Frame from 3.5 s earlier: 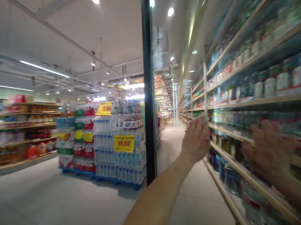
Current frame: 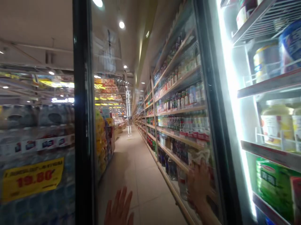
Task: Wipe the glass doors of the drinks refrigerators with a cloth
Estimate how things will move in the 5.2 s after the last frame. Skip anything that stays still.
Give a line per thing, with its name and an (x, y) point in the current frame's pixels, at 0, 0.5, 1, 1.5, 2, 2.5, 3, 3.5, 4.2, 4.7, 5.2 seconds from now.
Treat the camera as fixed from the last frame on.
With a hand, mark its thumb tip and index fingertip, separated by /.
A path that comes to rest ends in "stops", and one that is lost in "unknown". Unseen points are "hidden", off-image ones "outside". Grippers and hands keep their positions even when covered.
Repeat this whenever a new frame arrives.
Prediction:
white cleaning cloth: (201, 159) (146, 181) (184, 172) (171, 189) (150, 147) outside (131, 166) (157, 163) (207, 156) (179, 163) (207, 140)
left hand: (126, 211)/(131, 196) (123, 222)/(129, 201) outside/(128, 206) outside/(127, 209) outside/(112, 211) outside outside/(105, 211) (130, 204)/(129, 188) (138, 189)/(135, 176) (137, 191)/(135, 177) (127, 186)/(122, 172)
right hand: (180, 177)/(180, 164) (164, 197)/(156, 184) (170, 195)/(166, 181) (180, 206)/(173, 193) (144, 180)/(141, 169) outside/(107, 217) (133, 201)/(125, 190) (160, 186)/(153, 177) (192, 171)/(192, 162) (189, 172)/(184, 163) (191, 155)/(191, 145)

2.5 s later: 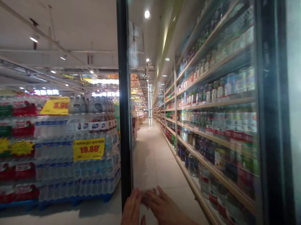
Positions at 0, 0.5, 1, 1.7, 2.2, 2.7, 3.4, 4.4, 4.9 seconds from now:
white cleaning cloth: (147, 198) (160, 150) (186, 153) (250, 156) (210, 157) (253, 137) (224, 127) (223, 118) (180, 134)
left hand: (138, 210)/(140, 194) (143, 195)/(143, 180) (160, 181)/(161, 168) (168, 172)/(166, 159) (167, 172)/(166, 160) (158, 166)/(155, 154) (161, 151)/(159, 138) (163, 154)/(161, 141) (191, 150)/(189, 138)
right hand: (151, 196)/(143, 186) (164, 179)/(156, 169) (189, 174)/(182, 164) (227, 168)/(227, 159) (222, 168)/(217, 159) (227, 151)/(229, 140) (211, 147)/(209, 137) (202, 141)/(197, 131) (207, 155)/(207, 143)

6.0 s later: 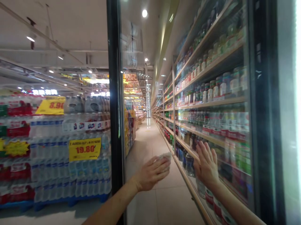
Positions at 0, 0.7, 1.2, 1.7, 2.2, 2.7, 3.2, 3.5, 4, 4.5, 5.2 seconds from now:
white cleaning cloth: (165, 160) (169, 141) (170, 137) (167, 125) (165, 146) (138, 142) (158, 129) (168, 140) (217, 122) (247, 125) (240, 154)
left hand: (152, 159)/(161, 153) (166, 149)/(173, 144) (166, 147)/(172, 144) (167, 144)/(174, 139) (159, 149)/(165, 144) (138, 158)/(145, 150) (157, 145)/(163, 138) (167, 152)/(172, 140) (155, 150)/(149, 135) (159, 149)/(153, 135) (166, 165)/(165, 151)
right hand: (196, 158)/(198, 146) (197, 159)/(197, 147) (198, 160)/(197, 147) (199, 160)/(197, 147) (198, 160)/(197, 147) (198, 160)/(197, 147) (198, 160)/(197, 147) (187, 159)/(183, 145) (206, 134)/(206, 123) (224, 131)/(229, 121) (216, 162)/(222, 151)

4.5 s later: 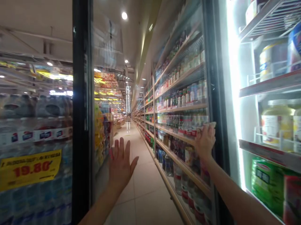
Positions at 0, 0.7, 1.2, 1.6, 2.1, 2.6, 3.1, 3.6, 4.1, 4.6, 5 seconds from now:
white cleaning cloth: (208, 128) (205, 152) (178, 158) (194, 166) (168, 178) (180, 161) (187, 168) (184, 163) (184, 153) (129, 202) (102, 197)
left hand: (137, 157)/(130, 143) (144, 173)/(142, 159) (145, 180)/(144, 165) (144, 190)/(146, 176) (144, 196)/(146, 180) (138, 198)/(141, 183) (133, 201)/(134, 187) (144, 195)/(146, 180) (132, 199)/(134, 185) (113, 210)/(112, 193) (92, 218)/(95, 199)
right hand: (193, 134)/(197, 125) (188, 162)/(192, 152) (176, 172)/(174, 160) (188, 179)/(189, 167) (178, 189)/(174, 179) (173, 180)/(170, 168) (184, 181)/(182, 170) (187, 172)/(185, 161) (175, 173)/(174, 161) (139, 200)/(130, 194) (109, 206)/(102, 198)

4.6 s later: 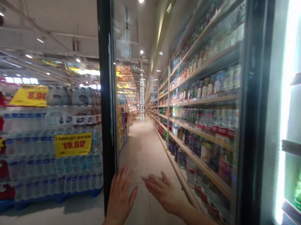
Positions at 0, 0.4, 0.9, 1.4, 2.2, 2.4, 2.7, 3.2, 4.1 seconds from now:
white cleaning cloth: (147, 181) (125, 172) (127, 120) (158, 117) (202, 116) (242, 118) (235, 114) (188, 110) (195, 104)
left hand: (134, 184)/(133, 171) (119, 186)/(120, 172) (124, 164)/(124, 151) (136, 138)/(131, 125) (149, 133)/(145, 121) (149, 133)/(146, 121) (149, 133)/(146, 121) (148, 134)/(145, 122) (142, 133)/(137, 119)
right hand: (156, 180)/(148, 174) (131, 180)/(125, 173) (129, 142)/(122, 135) (159, 130)/(153, 122) (202, 128)/(200, 116) (220, 127)/(225, 115) (216, 127)/(220, 115) (188, 123)/(186, 112) (179, 121)/(176, 109)

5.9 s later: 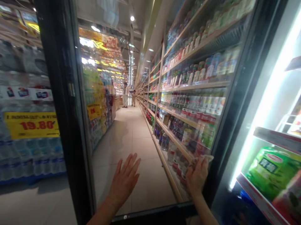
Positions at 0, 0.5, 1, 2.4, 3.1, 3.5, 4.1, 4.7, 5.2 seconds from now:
white cleaning cloth: (203, 161) (159, 172) (153, 154) (93, 182) (138, 127) (155, 124) (183, 113) (221, 116) (212, 101)
left hand: (137, 172)/(141, 161) (126, 183)/(129, 170) (115, 178)/(114, 166) (89, 185)/(86, 171) (108, 159)/(104, 144) (123, 143)/(119, 128) (134, 138)/(128, 123) stops
right hand: (187, 168)/(196, 158) (167, 182)/(164, 171) (151, 171)/(143, 164) (99, 183)/(90, 177) (137, 148)/(130, 141) (152, 140)/(147, 132) (173, 130)/(171, 118) (202, 123)/(210, 111) (195, 114)/(201, 100)

